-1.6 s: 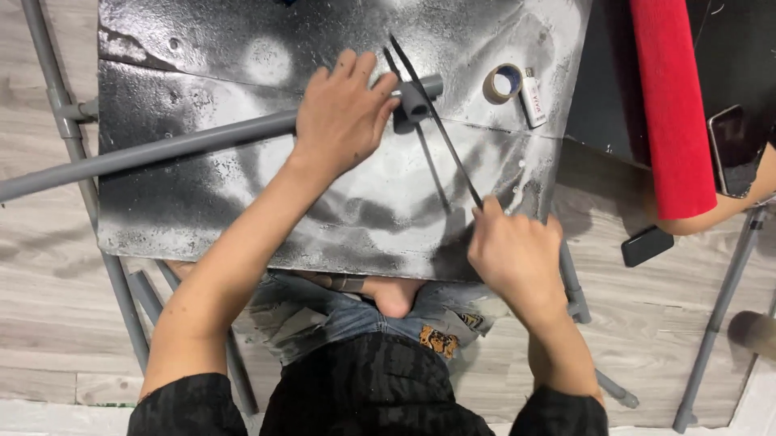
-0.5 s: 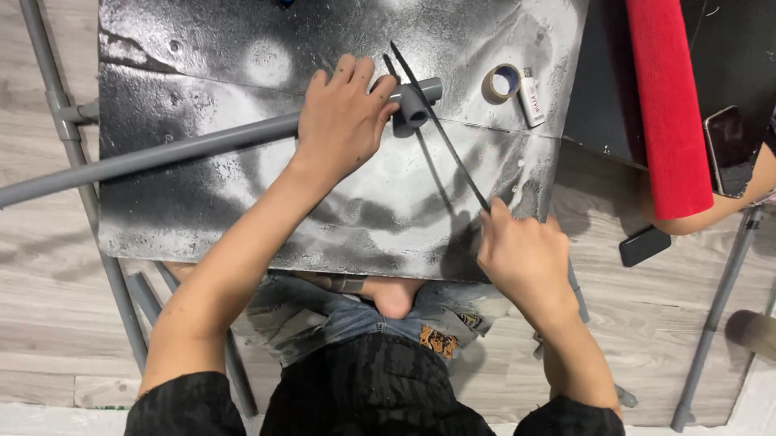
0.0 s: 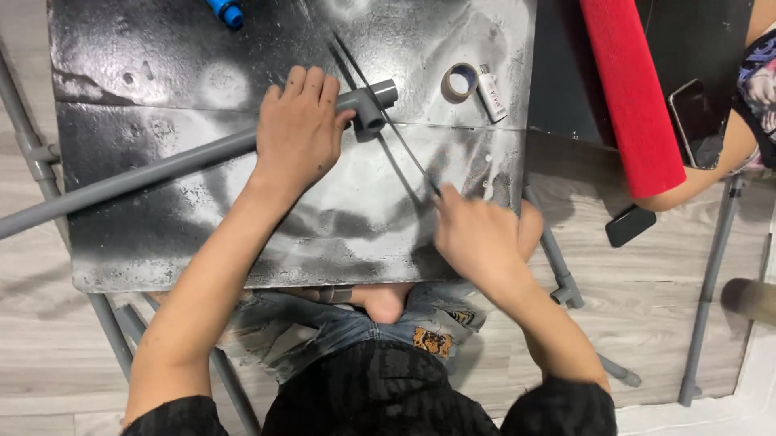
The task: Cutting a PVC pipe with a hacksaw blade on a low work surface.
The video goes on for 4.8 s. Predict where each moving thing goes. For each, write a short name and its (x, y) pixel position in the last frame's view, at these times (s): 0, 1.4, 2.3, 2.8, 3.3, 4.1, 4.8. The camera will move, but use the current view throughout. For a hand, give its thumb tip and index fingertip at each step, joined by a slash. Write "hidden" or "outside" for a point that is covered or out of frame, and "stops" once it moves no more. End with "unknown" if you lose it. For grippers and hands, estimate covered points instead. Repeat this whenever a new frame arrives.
long gray PVC pipe with tee fitting: (194, 159) (170, 174) (165, 164) (165, 160) (167, 157) (177, 151) (181, 148)
hacksaw blade with black taped handle: (394, 128) (361, 73) (404, 42) (367, 61) (363, 61) (364, 50) (362, 51)
left hand: (349, 106)/(326, 91) (354, 102)/(326, 94) (351, 93)/(323, 82) (351, 89)/(326, 75) (352, 92)/(328, 80) stops
right hand: (443, 208)/(451, 196) (405, 133)/(415, 152) (430, 115)/(429, 141) (407, 129)/(409, 143) (409, 136)/(414, 134) (402, 117)/(414, 130) (402, 107)/(415, 109)

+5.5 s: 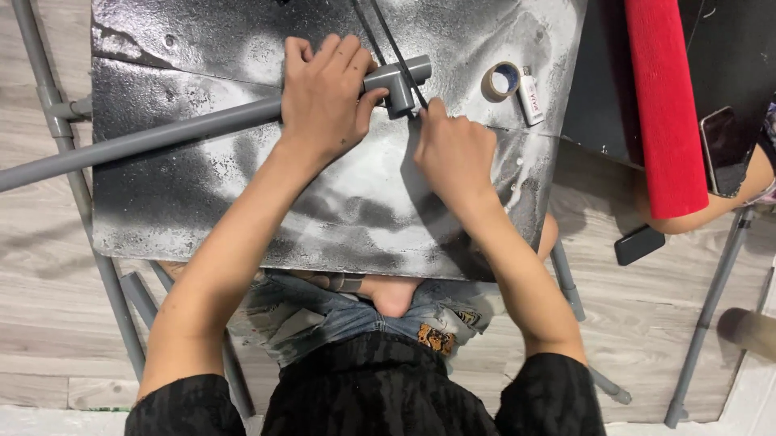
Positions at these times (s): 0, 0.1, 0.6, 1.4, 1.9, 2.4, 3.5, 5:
hacksaw blade with black taped handle: (395, 48) (410, 76) (402, 55) (424, 114) (410, 79) (398, 57) (399, 62) (392, 59)
right hand: (430, 114)/(440, 123) (442, 154)/(451, 152) (432, 118)/(441, 122) (461, 197)/(471, 197) (445, 165)/(454, 151) (429, 119)/(439, 125) (434, 128)/(443, 129) (429, 124)/(438, 130)

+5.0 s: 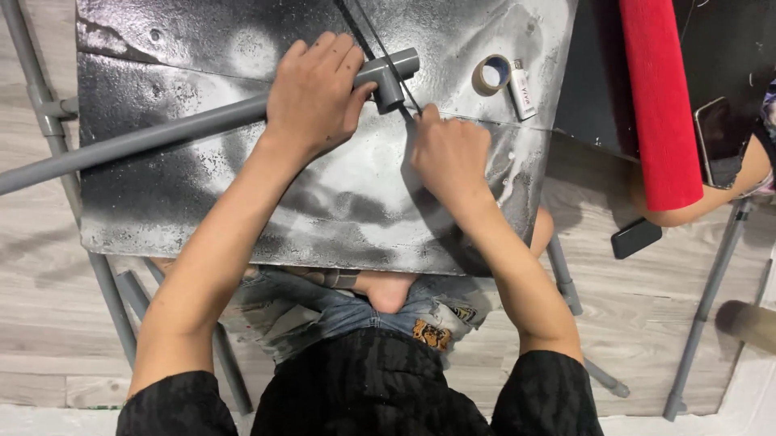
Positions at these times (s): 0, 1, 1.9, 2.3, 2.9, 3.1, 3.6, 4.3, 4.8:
long gray PVC pipe with tee fitting: (206, 122) (179, 136) (170, 113) (173, 90) (173, 86) (175, 86) (175, 88) (179, 83) (184, 81)
hacksaw blade with black taped handle: (388, 57) (380, 44) (452, 11) (445, 17) (436, 19) (426, 29) (393, 39) (387, 50) (388, 41)
left hand: (369, 80)/(353, 63) (371, 81)/(353, 68) (357, 64)/(336, 41) (360, 71)/(340, 42) (364, 66)/(342, 44) (368, 65)/(341, 44) (360, 66)/(344, 46) stops
right hand: (427, 121)/(436, 127) (430, 110)/(436, 118) (455, 94)/(441, 106) (450, 94)/(437, 107) (444, 96)/(434, 114) (440, 99)/(428, 115) (422, 114)/(424, 126) (416, 125)/(419, 135) (412, 115)/(420, 128)

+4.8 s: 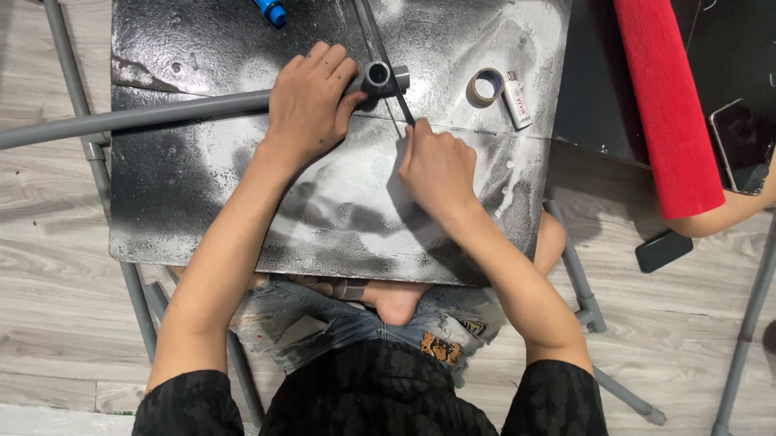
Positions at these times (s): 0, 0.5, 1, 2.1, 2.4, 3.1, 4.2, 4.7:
long gray PVC pipe with tee fitting: (204, 108) (207, 109) (210, 112) (211, 118) (213, 115) (212, 114) (213, 121) (210, 138)
hacksaw blade with black taped handle: (388, 65) (401, 100) (403, 109) (378, 48) (405, 110) (409, 115) (400, 87) (386, 61)
right hand: (413, 132)/(421, 144) (430, 165)/(440, 180) (430, 176)/(441, 192) (398, 96)/(400, 118) (430, 175)/(439, 197) (435, 181)/(441, 199) (422, 147)/(426, 168) (411, 119)/(418, 143)

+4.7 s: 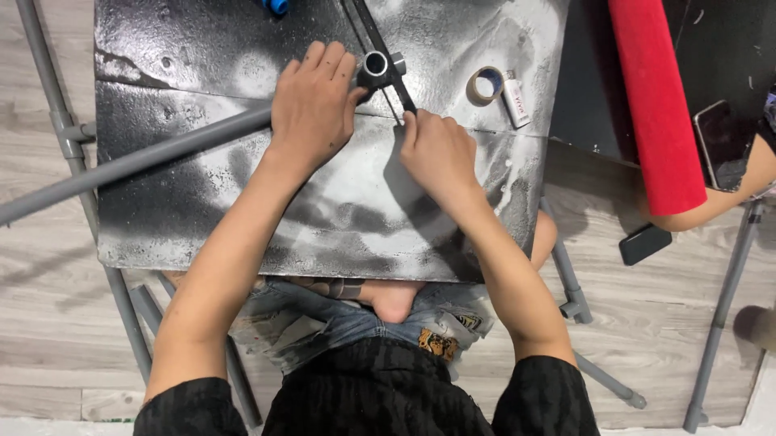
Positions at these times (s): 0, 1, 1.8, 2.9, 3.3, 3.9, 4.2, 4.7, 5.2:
long gray PVC pipe with tee fitting: (206, 137) (185, 135) (177, 130) (181, 95) (183, 91) (186, 84) (190, 85) stops
hacksaw blade with black taped handle: (387, 58) (413, 21) (442, 14) (371, 59) (372, 69) (375, 73) (378, 74) (368, 55) (369, 59)
left hand: (357, 87)/(348, 67) (363, 89)/(347, 77) (366, 77)/(354, 49) (359, 94)/(344, 73) (359, 95)/(344, 76) (364, 95)/(346, 80) (363, 95)/(345, 81) (351, 91)/(341, 75) (350, 93)/(339, 77)
right hand: (412, 117)/(418, 141) (428, 102)/(423, 134) (444, 90)/(432, 123) (405, 127)/(413, 138) (405, 135)/(411, 147) (400, 137)/(407, 149) (404, 139)/(410, 153) (394, 115)/(405, 128) (397, 120)/(404, 129)

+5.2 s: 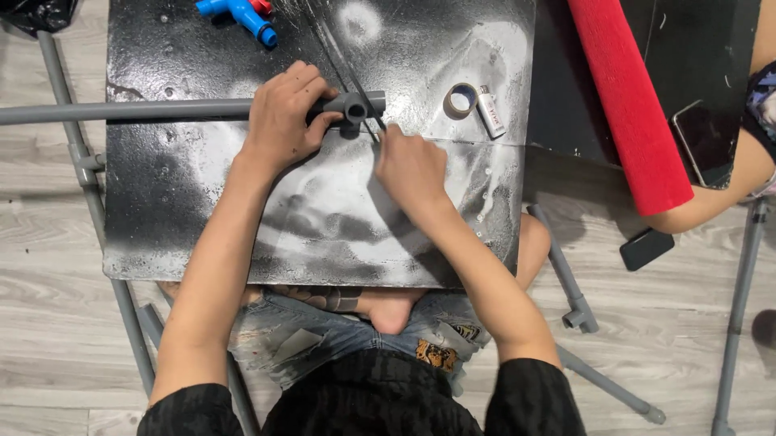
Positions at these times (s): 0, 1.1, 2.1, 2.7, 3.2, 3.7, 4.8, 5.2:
long gray PVC pipe with tee fitting: (192, 109) (192, 116) (160, 132) (89, 170) stops
hacksaw blade with black taped handle: (354, 81) (390, 136) (410, 49) (415, 59) (400, 82) stops
left hand: (338, 113)/(327, 98) (349, 101)/(331, 100) (353, 108)/(339, 96) (154, 1)/outside (202, 25)/outside (248, 19)/outside (14, 226)/outside (112, 166)/(120, 154)
right hand: (385, 136)/(393, 145) (418, 200)/(428, 213) (423, 117)/(426, 138) (421, 119)/(447, 122) (299, 298)/(240, 270) (295, 161)/(273, 120) (462, 176)/(460, 172) (473, 177)/(472, 166)

